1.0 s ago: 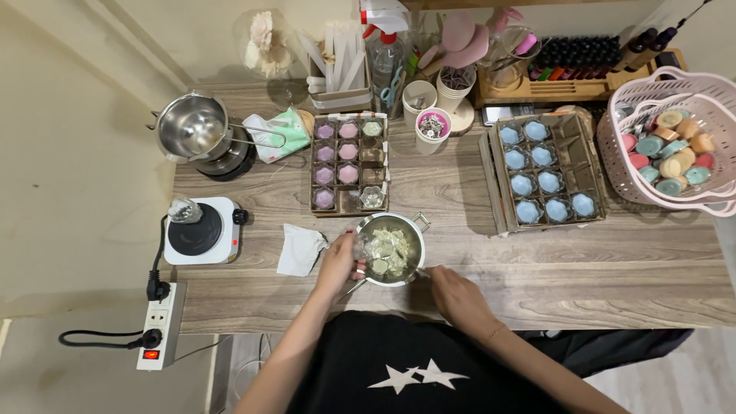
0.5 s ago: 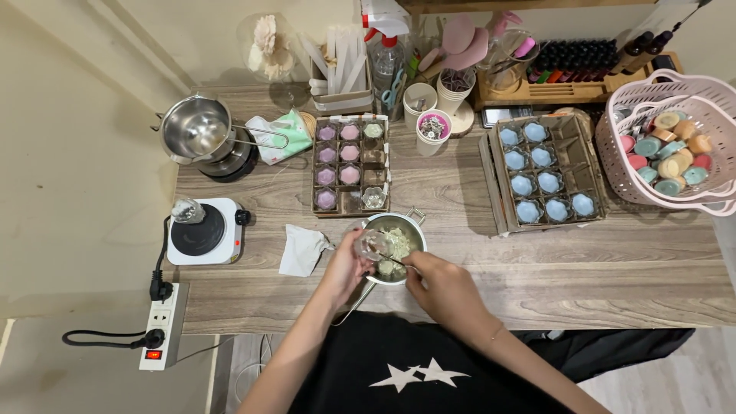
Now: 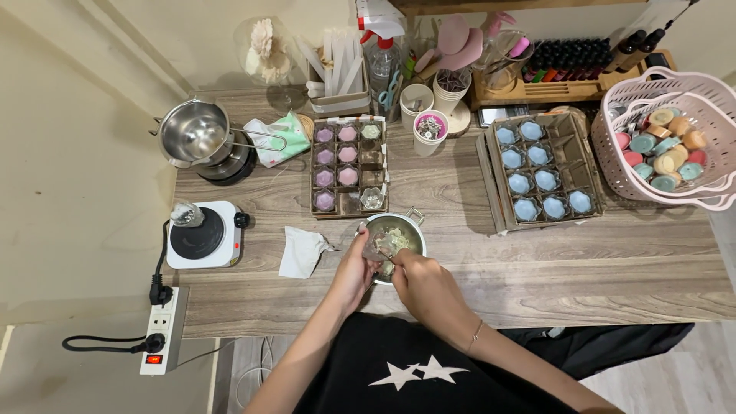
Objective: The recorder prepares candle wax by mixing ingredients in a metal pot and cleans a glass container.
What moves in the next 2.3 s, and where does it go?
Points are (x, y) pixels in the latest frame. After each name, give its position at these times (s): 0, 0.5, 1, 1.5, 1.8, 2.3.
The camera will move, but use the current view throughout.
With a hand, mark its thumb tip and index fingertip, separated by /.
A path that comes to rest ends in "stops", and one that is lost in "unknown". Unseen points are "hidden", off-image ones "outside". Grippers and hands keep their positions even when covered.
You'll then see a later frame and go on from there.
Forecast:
small clear glass candle holder: (376, 246) (369, 248) (362, 248) (369, 254) (373, 259) (374, 264)
left hand: (363, 233)/(383, 233) (357, 234)/(371, 239) (346, 238)/(360, 238) (353, 235)/(372, 238) (355, 237)/(376, 244) (358, 241)/(379, 249)

